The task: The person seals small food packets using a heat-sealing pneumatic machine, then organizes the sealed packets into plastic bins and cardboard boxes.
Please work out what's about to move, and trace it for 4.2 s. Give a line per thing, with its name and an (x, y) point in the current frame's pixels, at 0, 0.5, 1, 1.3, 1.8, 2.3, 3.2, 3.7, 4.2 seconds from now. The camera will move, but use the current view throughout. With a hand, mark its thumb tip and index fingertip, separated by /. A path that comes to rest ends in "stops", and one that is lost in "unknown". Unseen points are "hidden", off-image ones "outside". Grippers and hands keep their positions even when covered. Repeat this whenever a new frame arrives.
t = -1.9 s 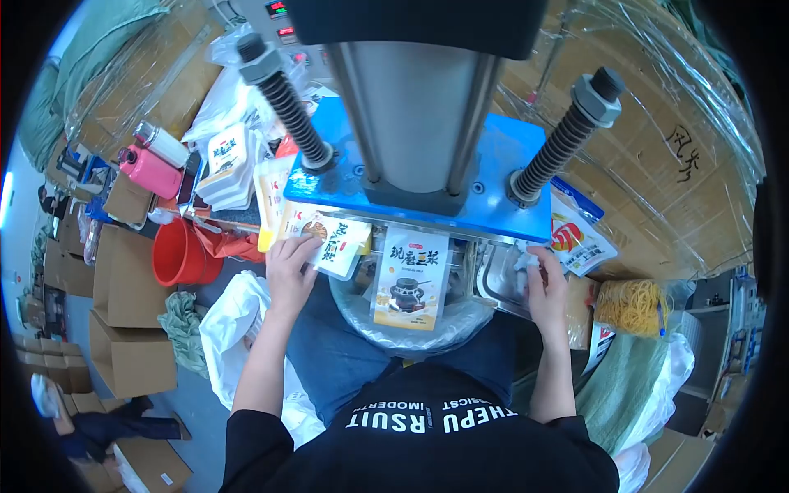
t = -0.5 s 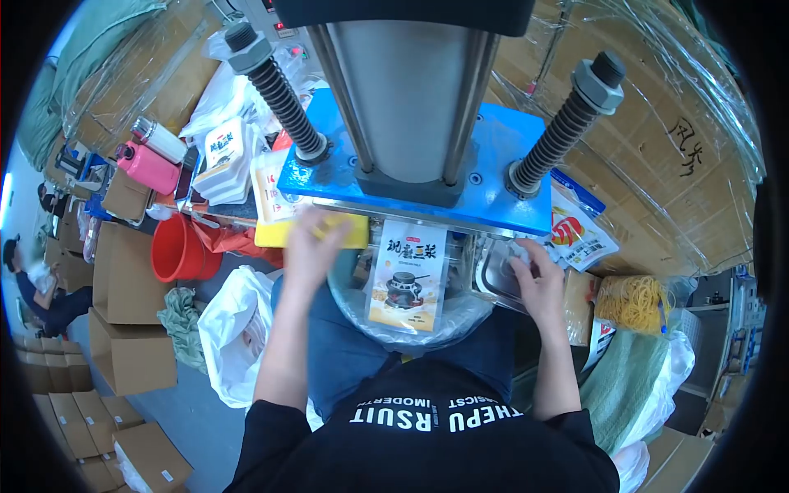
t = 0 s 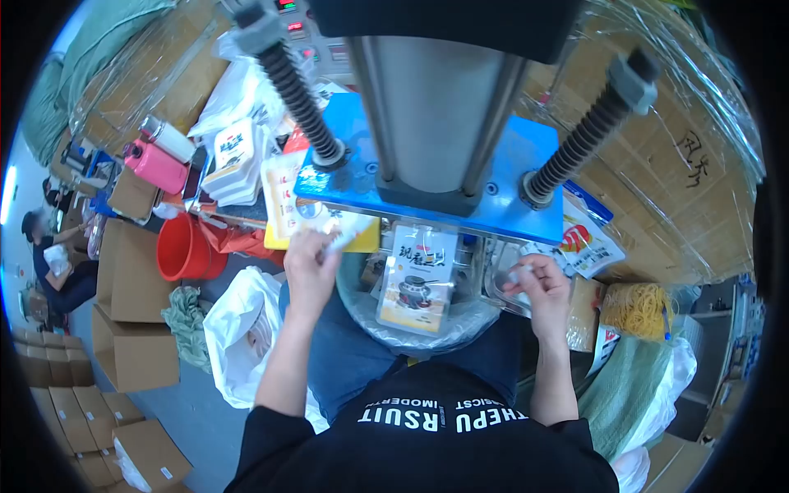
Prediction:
printed soy milk pouch: (344, 232) (430, 327) (416, 280) (416, 280) hidden hidden hidden hidden hidden
printed soy milk pouch: hidden (315, 209) (315, 209) (334, 229) (412, 296) (416, 284) (415, 273) hidden hidden
printed soy milk pouch: hidden hidden hidden hidden hidden (313, 202) (328, 224) (328, 227) (332, 233)
white plastic spout: (519, 279) (459, 277) hidden hidden hidden hidden hidden hidden hidden
white plastic spout: hidden hidden (519, 265) (539, 263) (480, 285) (425, 226) hidden hidden hidden
left hand: (337, 251)/(333, 242) (423, 317)/(423, 319) (402, 257)/(404, 260) (328, 261)/(329, 235) (388, 305)/(389, 292) (406, 266)/(413, 264) (342, 265)/(332, 230) (330, 259)/(328, 234) (323, 258)/(325, 239)
right hand: (521, 273)/(520, 259) (455, 297)/(458, 268) (523, 277)/(524, 261) (540, 270)/(539, 252) (476, 297)/(476, 269) (509, 286)/(507, 270) (528, 307)/(535, 286) (528, 284)/(529, 268) (532, 288)/(535, 268)

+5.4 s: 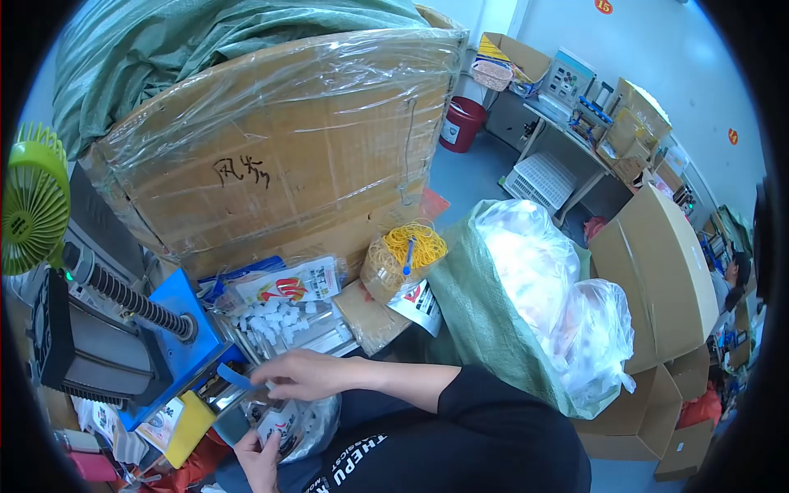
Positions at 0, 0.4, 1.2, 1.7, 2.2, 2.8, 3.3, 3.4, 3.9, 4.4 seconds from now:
printed soy milk pouch: (276, 425) (284, 421) (278, 429) (246, 413) (241, 414) hidden hidden hidden hidden hidden
printed soy milk pouch: hidden hidden (157, 415) (157, 415) (157, 415) (199, 420) (264, 425) (268, 432) (241, 415) (233, 416)
printed soy milk pouch: hidden hidden hidden hidden hidden hidden hidden hidden (161, 421) (193, 429)
white plastic spout: hidden (263, 375) (262, 403) (215, 377) hidden hidden hidden hidden hidden hidden
white plastic spout: hidden hidden hidden hidden hidden hidden (251, 398) (257, 409) (212, 379) hidden
left hand: (275, 428)/(273, 442) (281, 432)/(280, 435) (283, 434)/(280, 432) (232, 405)/(236, 400) (197, 410)/(189, 405) (202, 439)/(195, 436) (266, 439)/(264, 440) (274, 440)/(270, 440) (229, 410)/(233, 405) (170, 423)/(153, 418)
right hand: (274, 392)/(255, 377) (269, 386)/(249, 365) (268, 410)/(249, 397) (277, 374)/(271, 369) (290, 352)/(278, 347) (293, 351)/(289, 349) (254, 398)/(239, 393) (266, 410)/(246, 408) (278, 354)/(268, 347) (295, 341)/(285, 327)

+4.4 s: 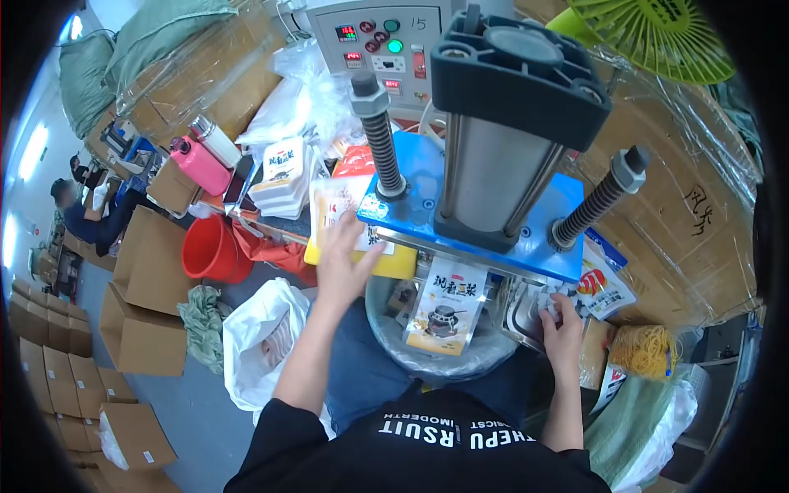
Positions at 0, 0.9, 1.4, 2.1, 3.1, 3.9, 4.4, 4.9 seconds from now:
printed soy milk pouch: (394, 272) (454, 355) (447, 308) (449, 294) hidden hidden hidden hidden
printed soy milk pouch: hidden (357, 220) (357, 220) (427, 315) (447, 306) hidden hidden hidden
printed soy milk pouch: hidden hidden hidden (362, 222) hidden (453, 329) (457, 336) (450, 323)
white plastic spout: (546, 303) (484, 316) hidden hidden hidden hidden hidden hidden
white plastic spout: hidden hidden (532, 294) (504, 320) hidden hidden hidden hidden
white plastic spout: hidden hidden hidden hidden (543, 292) (514, 309) (487, 323) (467, 269)
left hand: (377, 244)/(366, 222) (455, 347)/(458, 346) (447, 283)/(448, 283) (414, 320)/(418, 307) (376, 241)/(369, 224) (427, 324)/(434, 314) (446, 343)/(437, 336) (448, 317)/(451, 309)
right hand: (546, 313)/(554, 297) (480, 332)/(479, 311) (535, 304)/(539, 290) (511, 319)/(508, 304) (540, 298)/(547, 289) (494, 330)/(488, 319) (499, 326)/(491, 314) (539, 309)/(538, 294)

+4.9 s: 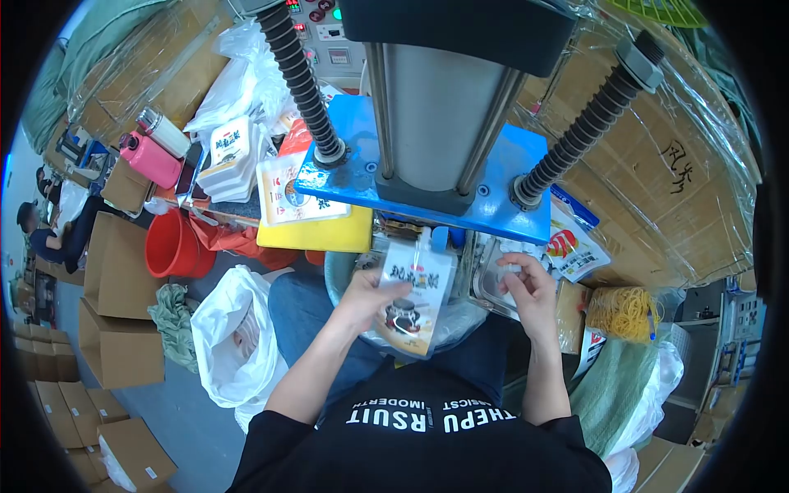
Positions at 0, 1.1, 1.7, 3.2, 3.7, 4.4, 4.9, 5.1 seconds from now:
printed soy milk pouch: (412, 296) (406, 276) hidden hidden hidden hidden hidden hidden
printed soy milk pouch: (308, 197) (373, 259) (418, 319) (421, 283) hidden hidden hidden hidden
printed soy milk pouch: hidden hidden (310, 198) (418, 307) (416, 314) (408, 278) hidden hidden
printed soy milk pouch: hidden hidden hidden hidden (309, 200) (311, 217) (393, 286) (421, 320)
white plastic spout: (507, 276) (487, 292) (445, 267) hidden hidden hidden hidden hidden
white plastic spout: hidden hidden hidden (466, 284) (436, 254) hidden hidden hidden
white plastic spout: hidden hidden hidden hidden hidden (507, 271) (469, 292) (444, 295)
left hand: (409, 289)/(412, 281) (354, 279)/(351, 266) (412, 309)/(417, 305) (411, 311)/(402, 305) (414, 303)/(419, 296) (326, 246)/(319, 218) (381, 296)/(379, 286) (406, 322)/(402, 320)
right hand: (507, 274)/(504, 258) (488, 295)/(488, 277) (472, 293)/(474, 262) (471, 291)/(467, 277) (485, 271)/(480, 251) (506, 277)/(509, 264) (475, 288)/(470, 281) (449, 292)/(442, 280)

